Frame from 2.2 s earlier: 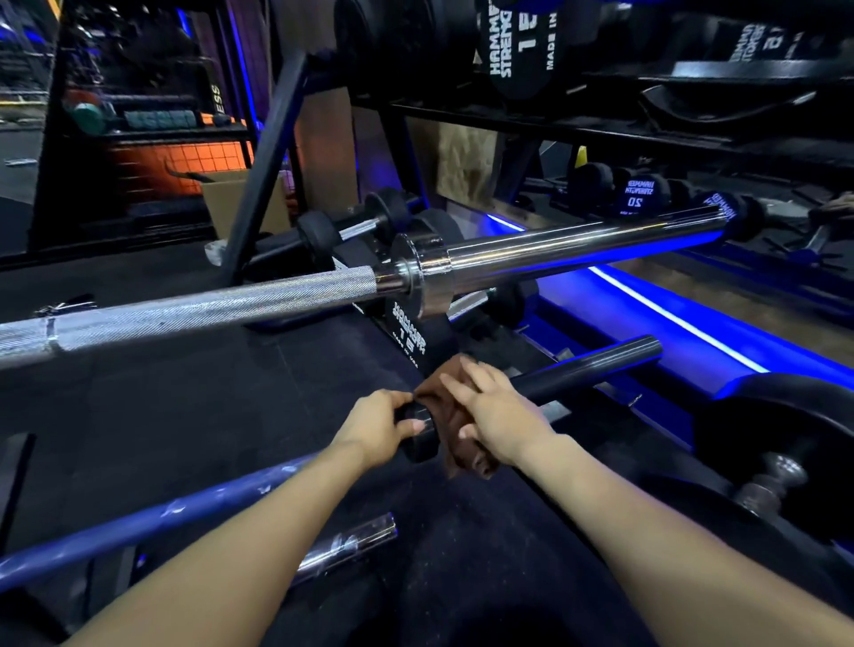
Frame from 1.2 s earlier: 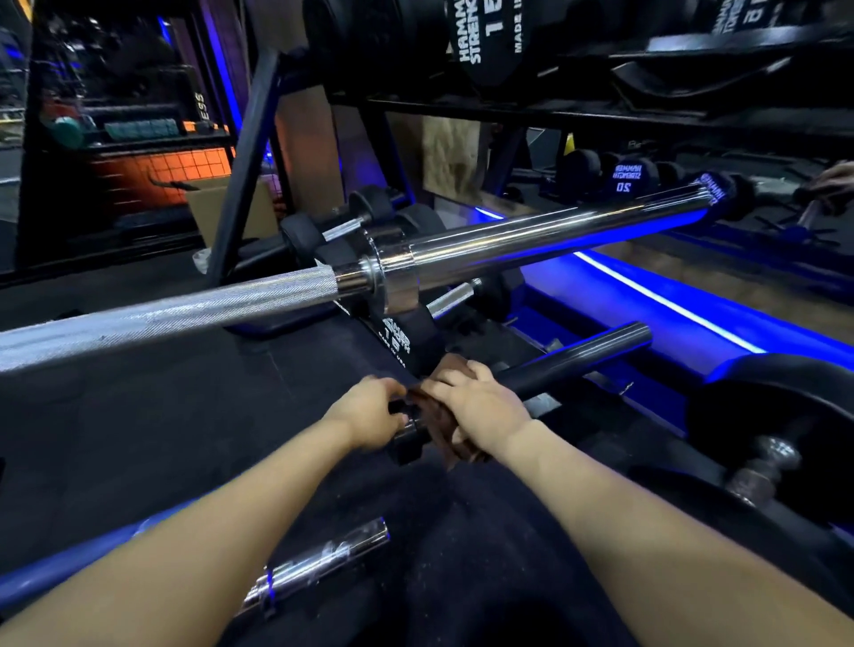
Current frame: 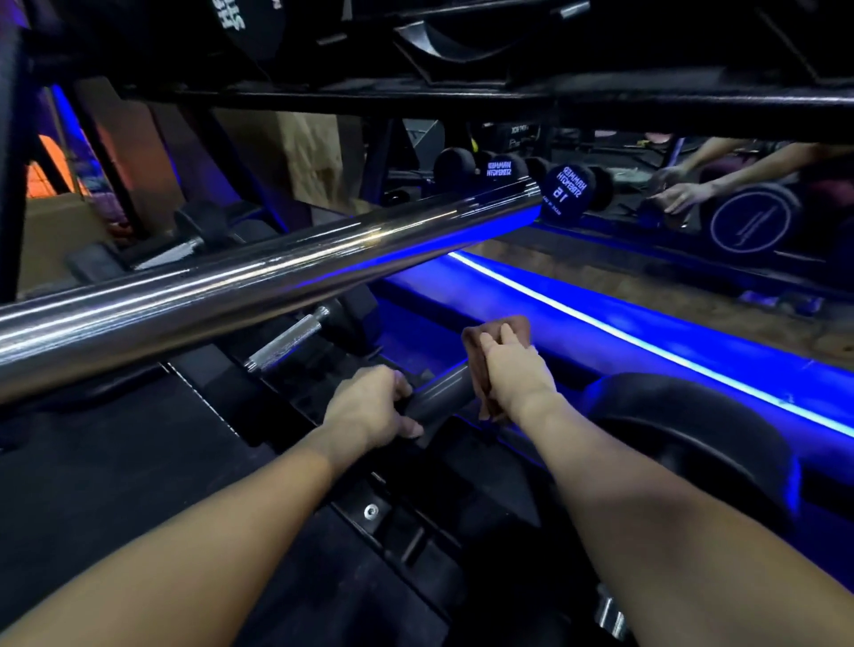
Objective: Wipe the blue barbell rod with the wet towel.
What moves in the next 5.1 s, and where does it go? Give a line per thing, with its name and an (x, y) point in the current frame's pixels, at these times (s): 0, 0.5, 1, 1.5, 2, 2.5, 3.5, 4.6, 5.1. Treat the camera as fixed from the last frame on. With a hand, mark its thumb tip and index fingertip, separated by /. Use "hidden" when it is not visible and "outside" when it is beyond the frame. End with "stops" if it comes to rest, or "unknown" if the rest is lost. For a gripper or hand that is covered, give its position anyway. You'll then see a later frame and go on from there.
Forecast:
brown towel: (494, 363) (447, 414) (302, 527) (208, 555) (294, 497) (378, 444) (412, 461) outside outside
left hand: (420, 431)/(407, 389) (383, 431)/(378, 402) (213, 558)/(208, 492) (156, 575)/(150, 525) (131, 526)/(150, 531) (268, 494)/(269, 458) (341, 463)/(344, 426) (108, 609)/(171, 562) (116, 560)/(133, 536)
right hand: (491, 379)/(486, 335) (440, 420)/(457, 387) (296, 523)/(310, 486) (182, 569)/(181, 510) (282, 516)/(279, 471) (381, 450)/(367, 405) (417, 447)/(437, 401) outside/(131, 548) outside/(167, 598)

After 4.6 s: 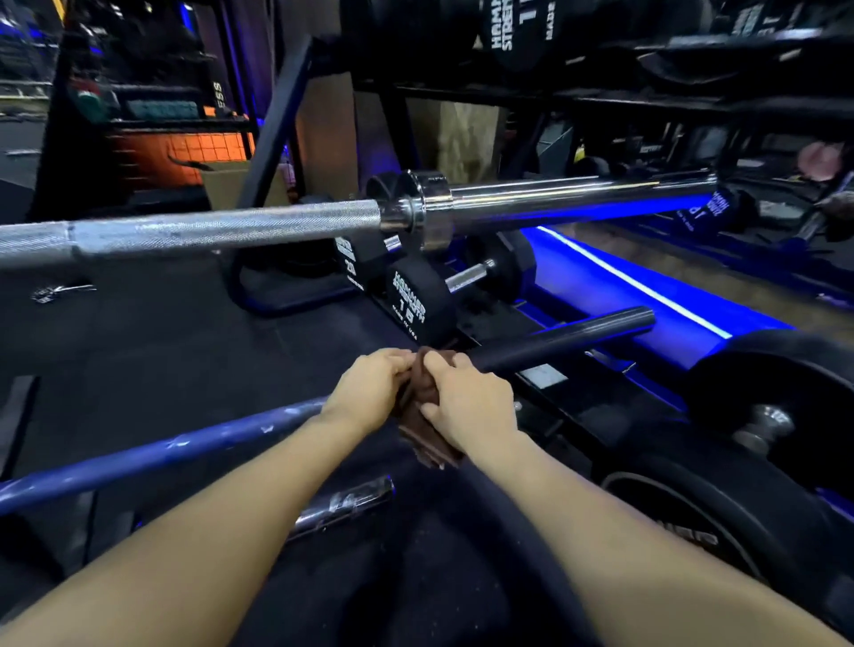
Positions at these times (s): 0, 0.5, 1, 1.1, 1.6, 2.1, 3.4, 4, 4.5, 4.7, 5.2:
brown towel: (427, 407) (433, 424) (432, 420) (433, 426) (432, 420) (434, 421) (358, 385) (361, 393) (335, 409) (322, 418) (337, 416)
left hand: (413, 373)/(431, 369) (403, 358)/(402, 354) (396, 345)/(383, 366) (404, 341)/(396, 347) (401, 343)/(387, 367) (405, 348)/(405, 357) (275, 396)/(275, 382) (199, 441)/(192, 427) (197, 438)/(184, 441) (198, 435)/(189, 431) (203, 434)/(191, 434)
right hand: (418, 398)/(424, 348) (423, 411)/(437, 381) (422, 408)/(438, 383) (423, 413)/(441, 386) (418, 406)/(442, 380) (421, 407)/(443, 379) (360, 386)/(357, 346) (295, 410)/(315, 388) (294, 397)/(319, 376) (279, 401)/(302, 390) (318, 389)/(327, 386)

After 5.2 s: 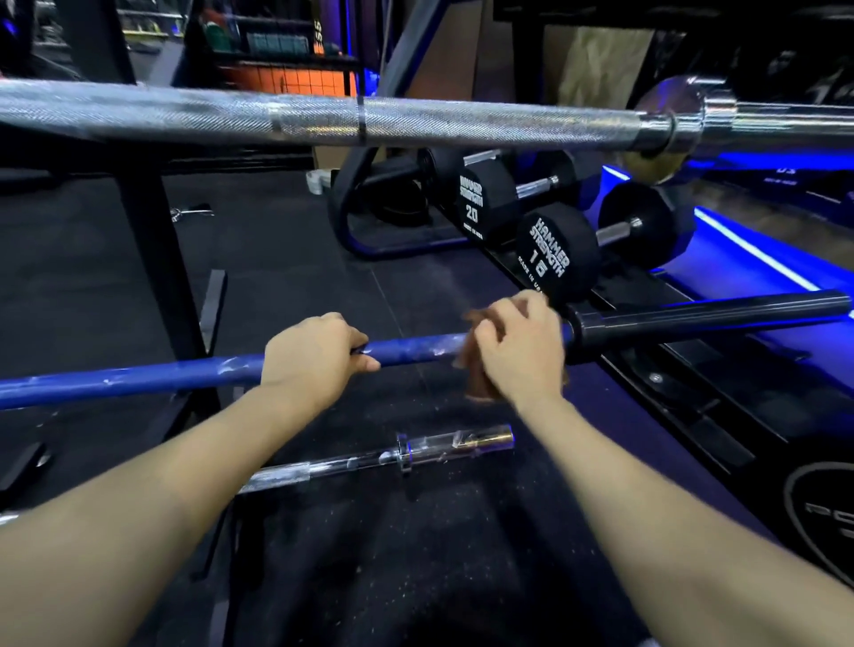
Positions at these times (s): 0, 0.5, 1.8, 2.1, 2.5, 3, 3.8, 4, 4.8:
brown towel: (498, 352) (502, 347) (489, 355) (450, 357) (440, 358) (439, 357) (492, 352) (444, 360) (366, 367)
left hand: (380, 346)/(363, 345) (379, 347)/(363, 344) (376, 348)/(362, 343) (379, 348)/(368, 340) (376, 349)/(364, 345) (377, 350)/(362, 343) (377, 348)/(357, 346) (376, 348)/(357, 347) (290, 361)/(299, 360)
right hand: (485, 322)/(487, 322) (490, 319)/(491, 322) (480, 320)/(484, 320) (432, 329)/(444, 332) (422, 297)/(435, 312) (423, 305)/(437, 321) (495, 318)/(499, 316) (428, 322)/(433, 333) (327, 329)/(345, 339)

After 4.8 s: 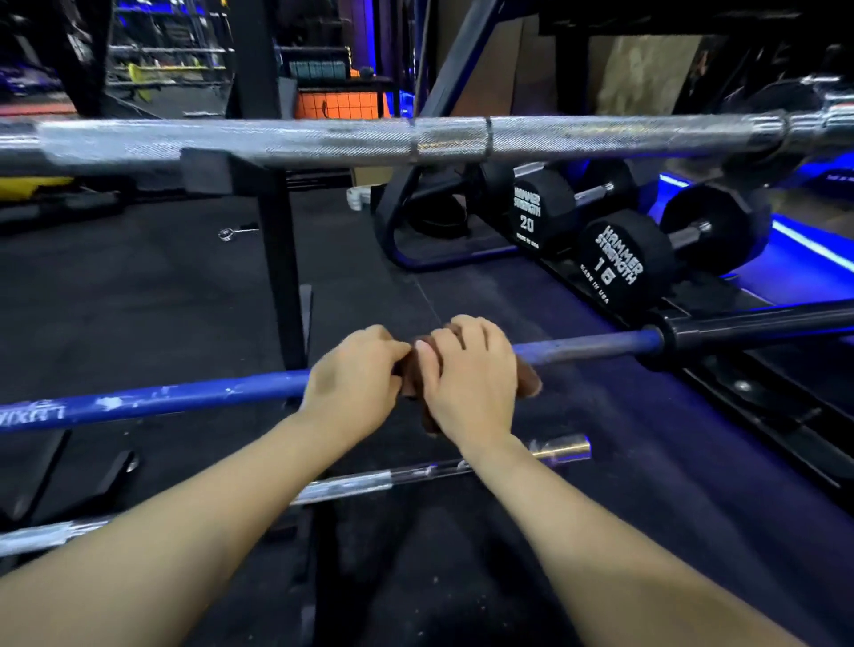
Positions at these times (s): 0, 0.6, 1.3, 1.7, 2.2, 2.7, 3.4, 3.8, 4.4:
brown towel: (464, 376) (425, 378) (425, 383) (496, 372) (393, 386) (376, 382) (376, 385) (372, 385) (380, 381)
left hand: (396, 370)/(404, 370) (347, 368)/(349, 358) (343, 372)/(348, 356) (345, 368)/(350, 354) (329, 377)/(333, 363) (318, 386)/(320, 347) (311, 384)/(321, 356) (311, 389)/(315, 381) (310, 388)/(319, 375)
right hand: (428, 340)/(439, 349) (416, 342)/(433, 345) (406, 338)/(422, 347) (494, 345)/(497, 331) (380, 374)/(399, 349) (354, 376)/(382, 358) (331, 373)/(356, 364) (330, 367)/(352, 366) (346, 353)/(364, 363)

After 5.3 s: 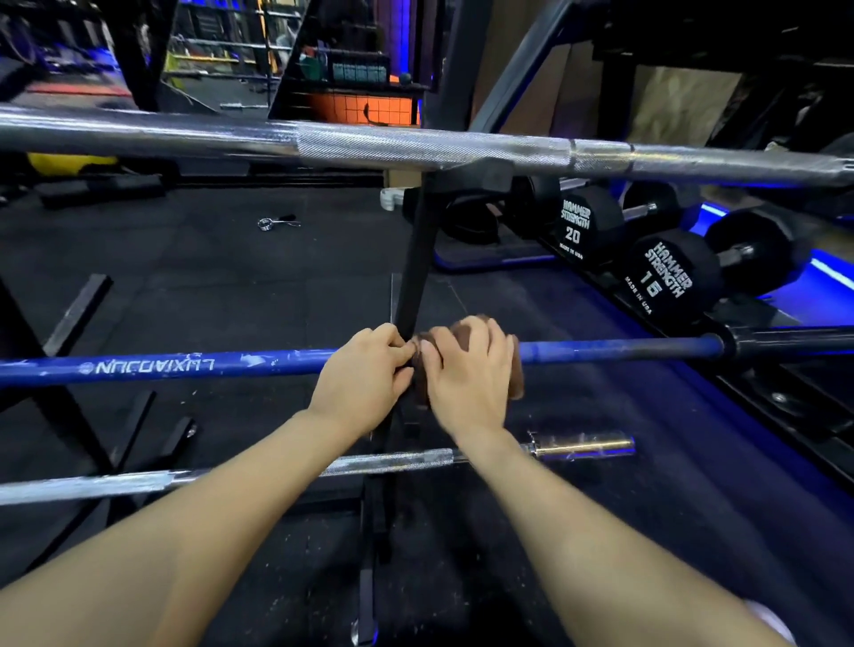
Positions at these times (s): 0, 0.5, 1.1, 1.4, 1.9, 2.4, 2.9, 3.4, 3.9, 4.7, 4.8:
brown towel: (467, 363) (475, 363) (495, 358) (477, 360) (478, 362) (480, 359) (532, 354) (528, 357) (537, 357) (467, 353) (469, 359)
left hand: (415, 359)/(421, 338) (415, 358)/(423, 340) (411, 355)/(421, 336) (412, 358)/(423, 336) (409, 359)/(421, 338) (408, 353)/(419, 334) (410, 355)/(422, 334) (407, 355)/(419, 336) (406, 362)/(417, 347) (384, 348)/(387, 350) (385, 348)/(386, 351)
right hand: (432, 346)/(439, 350) (434, 351)/(440, 348) (451, 315)/(458, 330) (448, 348)/(452, 350) (451, 355)/(457, 346) (440, 343)/(452, 346) (495, 337)/(503, 335) (497, 339)/(507, 330) (502, 339)/(519, 334) (425, 350)/(436, 347) (426, 339)/(439, 342)

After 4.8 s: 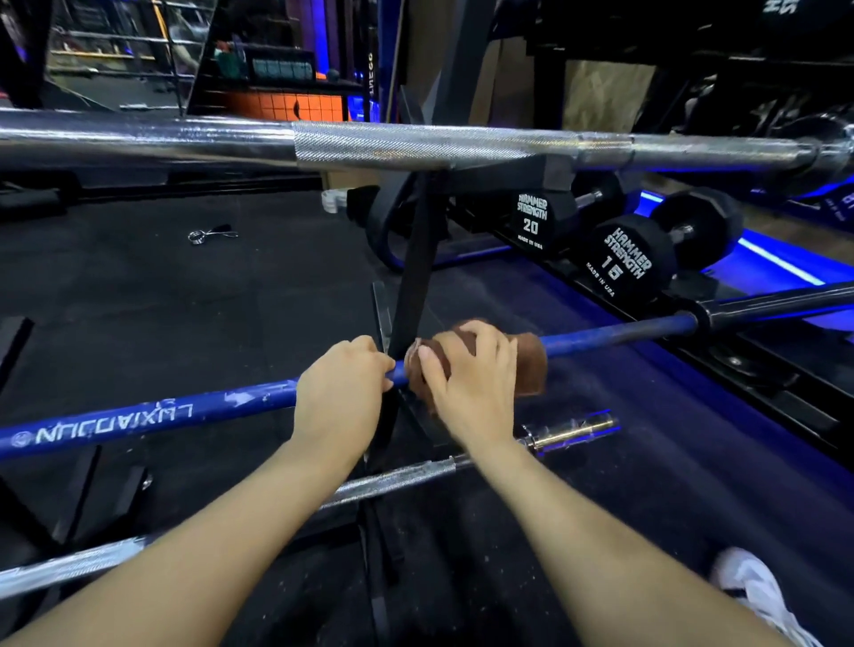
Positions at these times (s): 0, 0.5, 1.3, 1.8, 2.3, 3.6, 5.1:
brown towel: (475, 364) (485, 364) (393, 375) (354, 375) (345, 372) (249, 403) (321, 391)
left hand: (387, 365)/(386, 366) (384, 367)/(390, 357) (317, 398)/(327, 363) (245, 403)/(250, 383) (244, 400)/(241, 388) (153, 417)/(139, 406) (137, 414)/(133, 413)
right hand: (430, 349)/(439, 350) (445, 346)/(452, 328) (402, 377)/(380, 346) (307, 338)/(327, 356) (305, 328)/(322, 352) (202, 397)/(225, 376) (275, 375)/(309, 357)

